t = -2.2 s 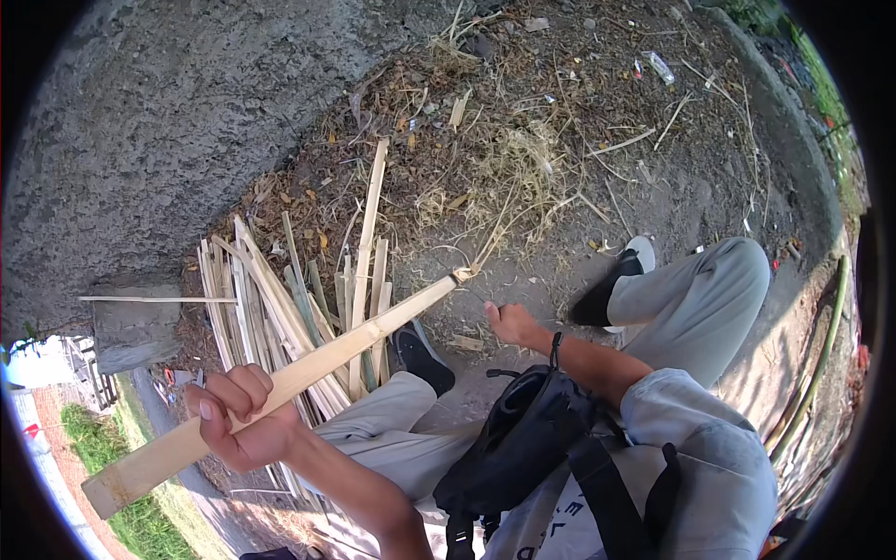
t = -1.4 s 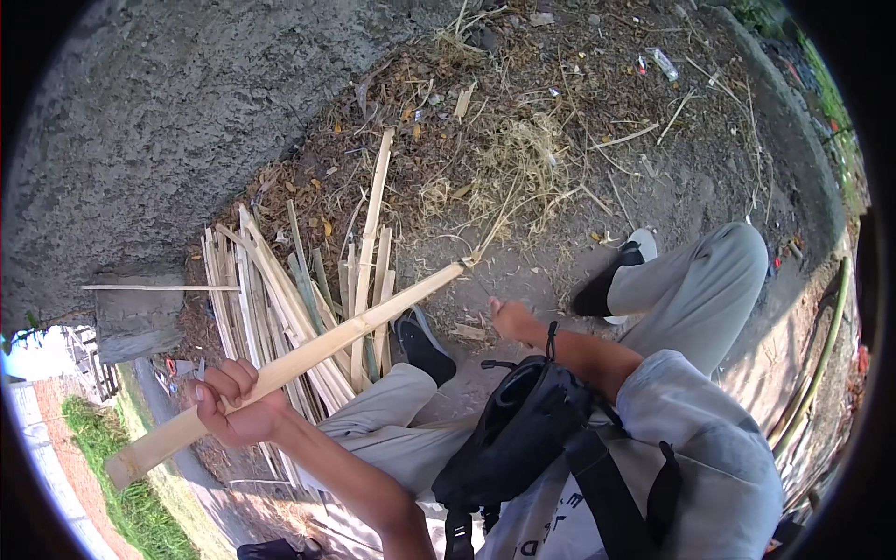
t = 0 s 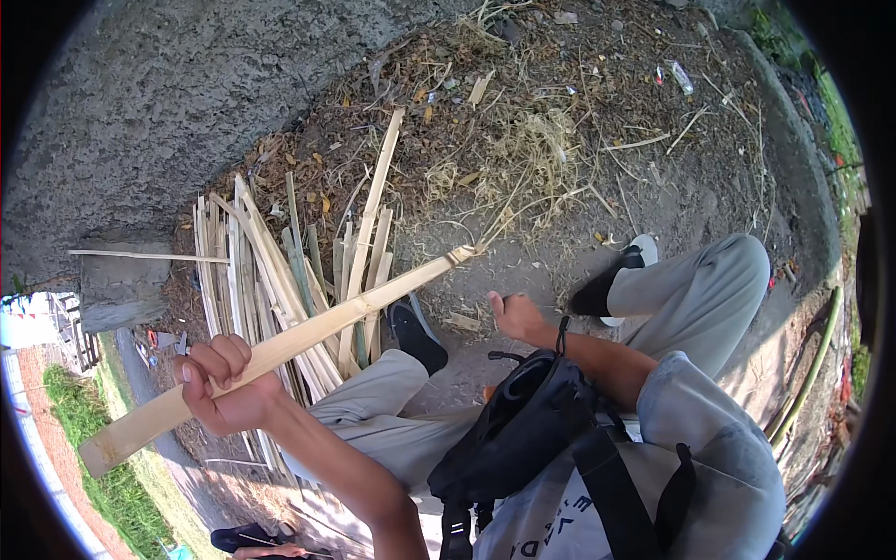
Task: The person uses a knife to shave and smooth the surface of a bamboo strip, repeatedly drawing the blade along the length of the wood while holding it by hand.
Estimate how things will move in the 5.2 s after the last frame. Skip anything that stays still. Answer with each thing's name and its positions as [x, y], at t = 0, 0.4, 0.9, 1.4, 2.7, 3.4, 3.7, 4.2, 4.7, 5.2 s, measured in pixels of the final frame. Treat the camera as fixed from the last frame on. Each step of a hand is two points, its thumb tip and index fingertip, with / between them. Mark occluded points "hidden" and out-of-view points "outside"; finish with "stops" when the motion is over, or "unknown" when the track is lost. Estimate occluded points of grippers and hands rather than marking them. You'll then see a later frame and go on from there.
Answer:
knife with dark blade: [470, 277] [487, 269] [483, 272] [487, 272] [454, 270] [436, 272] [458, 271] [434, 281] [464, 271] [482, 273]
left hand: [188, 364]/[207, 384] [188, 362]/[206, 378] [190, 356]/[206, 374] [187, 357]/[207, 378] [202, 375]/[213, 384] [192, 368]/[205, 379] [198, 366]/[209, 375] [197, 358]/[210, 369] [197, 354]/[208, 362] [201, 347]/[210, 358]
right hand: [499, 297]/[511, 320] [500, 294]/[513, 315] [504, 292]/[516, 315] [498, 292]/[512, 312] [479, 290]/[488, 317] [476, 300]/[487, 318] [485, 294]/[493, 316] [473, 307]/[481, 315] [476, 316]/[491, 317] [500, 311]/[504, 311]

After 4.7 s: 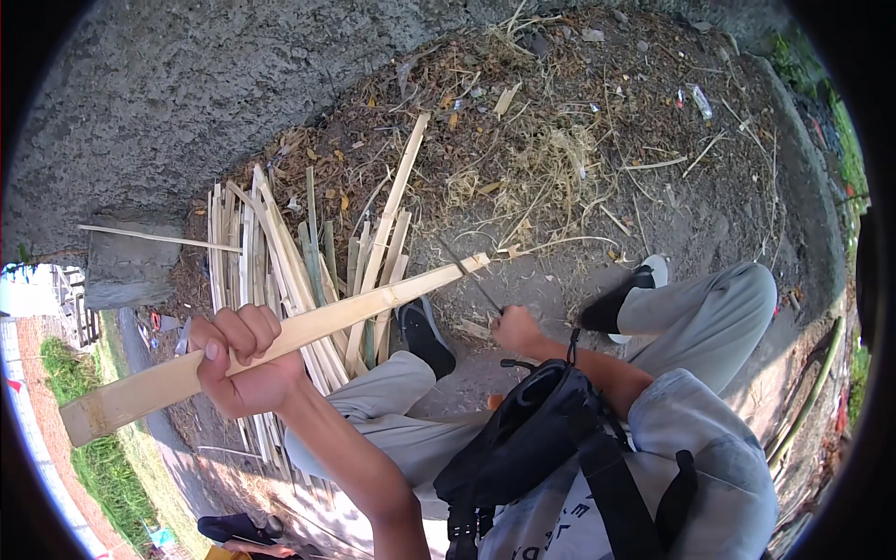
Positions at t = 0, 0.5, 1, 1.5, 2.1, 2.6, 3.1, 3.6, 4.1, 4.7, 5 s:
long bamboo strip: [305, 328] [308, 328] [305, 315] [310, 323] [306, 320] [313, 329] [317, 323] [322, 327] [330, 326] [314, 315] [313, 318]
knife with dark blade: [473, 279] [490, 281] [478, 283] [488, 285] [480, 284] [492, 287] [455, 290] [478, 290] [503, 286] [481, 279] [424, 275]
left hand: [212, 345]/[221, 354] [216, 339]/[225, 350] [213, 324]/[223, 338] [207, 335]/[216, 349] [217, 322]/[224, 330] [218, 334]/[227, 349] [229, 331]/[237, 349] [236, 329]/[242, 348] [243, 325]/[247, 347] [235, 320]/[243, 348] [219, 331]/[232, 356]
right hand: [482, 324]/[497, 325] [506, 320]/[510, 320] [498, 328]/[507, 328] [504, 329]/[517, 336] [503, 328]/[515, 331] [507, 329]/[516, 333] [494, 325]/[501, 323] [486, 334]/[504, 334] [493, 325]/[508, 334] [503, 310]/[518, 310] [464, 308]/[480, 312]

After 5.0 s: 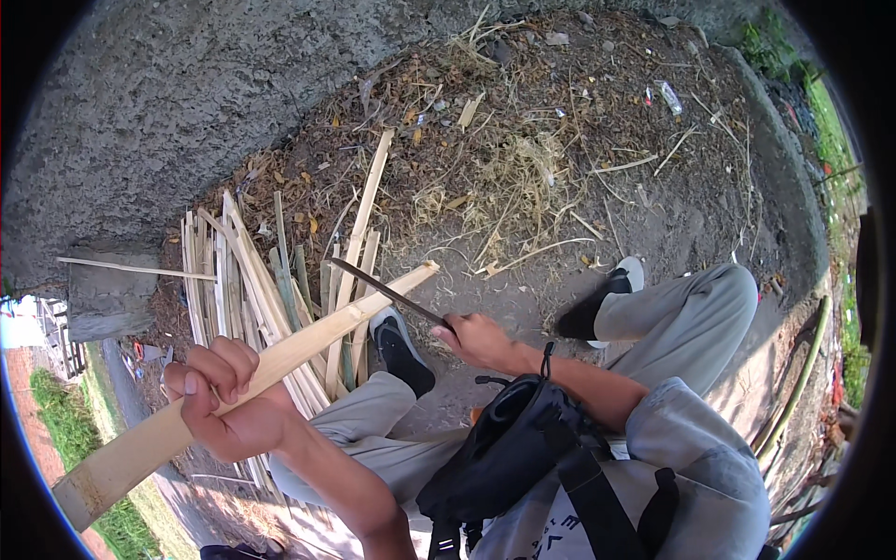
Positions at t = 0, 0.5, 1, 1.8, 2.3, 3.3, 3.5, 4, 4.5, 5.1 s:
long bamboo strip: [280, 358] [280, 386] [290, 373] [297, 373] [313, 370] [298, 367] [295, 370] [288, 360] [290, 373] [258, 397]
knife with dark blade: [396, 295] [433, 302] [423, 301] [459, 297] [497, 292] stops
left hand: [191, 378]/[207, 399] [183, 402]/[205, 420] [195, 386]/[211, 405] [213, 372]/[224, 392] [230, 358]/[240, 382] [215, 349]/[231, 375] [212, 347]/[230, 372] [194, 352]/[212, 376] [199, 365]/[217, 385] [133, 491]/[163, 502]
right hand: [439, 326]/[456, 329] [469, 327]/[487, 338] [479, 321]/[482, 326] [492, 324]/[498, 330] [504, 312]/[513, 339] [514, 300]/[522, 327] [509, 303]/[521, 326] [516, 314]/[528, 328] [512, 314]/[524, 326] [517, 308]/[530, 326]

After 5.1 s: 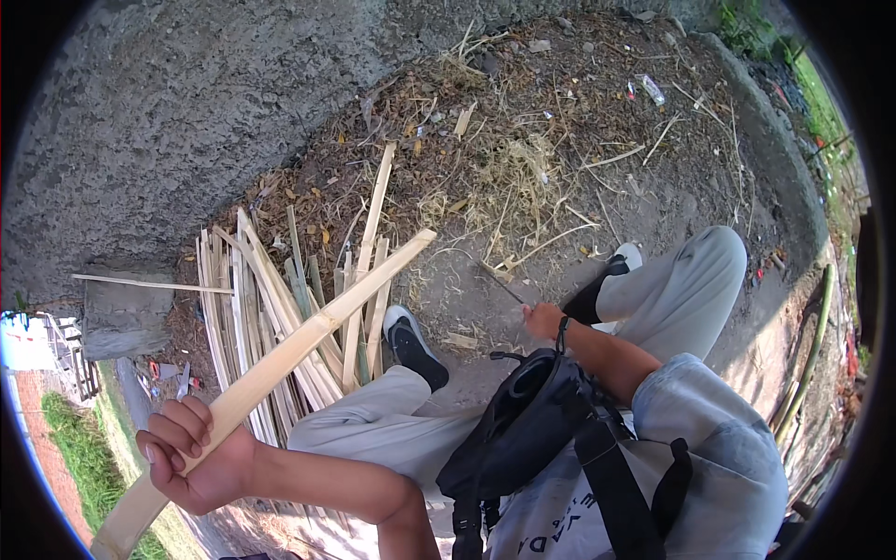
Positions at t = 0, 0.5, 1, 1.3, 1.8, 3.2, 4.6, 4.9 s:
long bamboo strip: [283, 358] [298, 361] [267, 389] [276, 395] [275, 398] [301, 355] [317, 357] [311, 363]
knife with dark blade: [505, 286] [483, 261] [475, 292] [549, 242] [495, 304] [447, 302] [455, 305] [458, 286]
left hand: [149, 446]/[179, 462] [182, 395]/[204, 418] [141, 467]/[177, 486] [146, 488]/[180, 506] [149, 499]/[183, 515] [199, 372]/[218, 395] [217, 380]/[239, 402] [211, 384]/[232, 393]
right hand: [526, 298]/[540, 316] [503, 276]/[515, 299] [499, 303]/[517, 314] [546, 244]/[559, 258] [523, 302]/[543, 310] [481, 308]/[492, 321] [479, 315]/[487, 330] [485, 305]/[496, 324]

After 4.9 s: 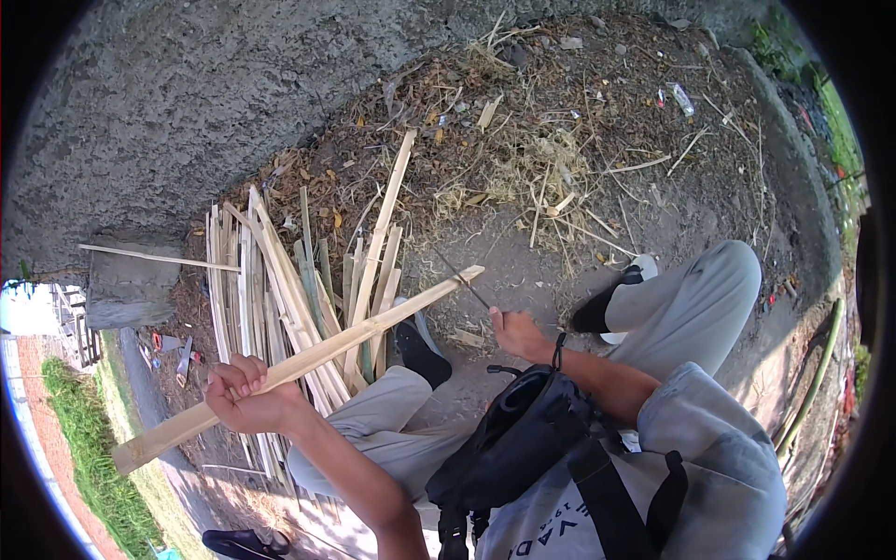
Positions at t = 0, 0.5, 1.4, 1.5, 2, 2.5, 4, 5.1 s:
long bamboo strip: [311, 358] [277, 332] [312, 336] [313, 340] [314, 328] [318, 333] [362, 341] [331, 355]
knife with dark blade: [468, 284] [465, 266] [407, 272] [394, 272] [418, 271] [419, 294] [418, 257] [403, 290]
left hand: [207, 375]/[228, 385] [183, 380]/[217, 343] [223, 384]/[256, 344] [219, 385]/[251, 346] [204, 379]/[241, 351] [206, 391]/[238, 355] [253, 444]/[275, 367] [236, 425]/[260, 364]
right hand: [494, 306]/[503, 326] [491, 288]/[503, 314] [446, 309]/[461, 322] [449, 307]/[463, 319] [455, 304]/[469, 316] [462, 312]/[476, 324] [463, 292]/[475, 319] [441, 301]/[462, 317]

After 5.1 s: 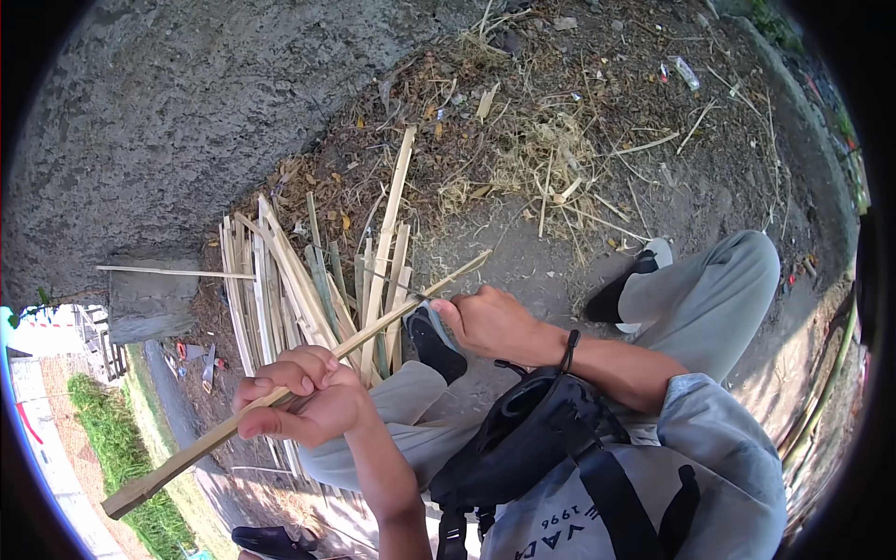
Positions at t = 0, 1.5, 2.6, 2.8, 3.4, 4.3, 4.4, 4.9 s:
long bamboo strip: [322, 363] [326, 350] [308, 342] [306, 342] [306, 352] [316, 351] [316, 347] [326, 338]
knife with dark blade: [403, 288] [454, 283] [483, 260] [494, 259] [482, 258] [482, 275] [494, 262] [475, 246]
left hand: [237, 431]/[256, 374] [221, 432]/[242, 373] [212, 410]/[244, 361] [209, 409]/[241, 362] [225, 368]/[245, 378] [229, 380]/[237, 396] stops
right hand: [440, 298]/[464, 313] [480, 294]/[490, 317] [514, 284]/[529, 303] [521, 278]/[536, 297] [509, 278]/[524, 293] [499, 272]/[515, 282] stops

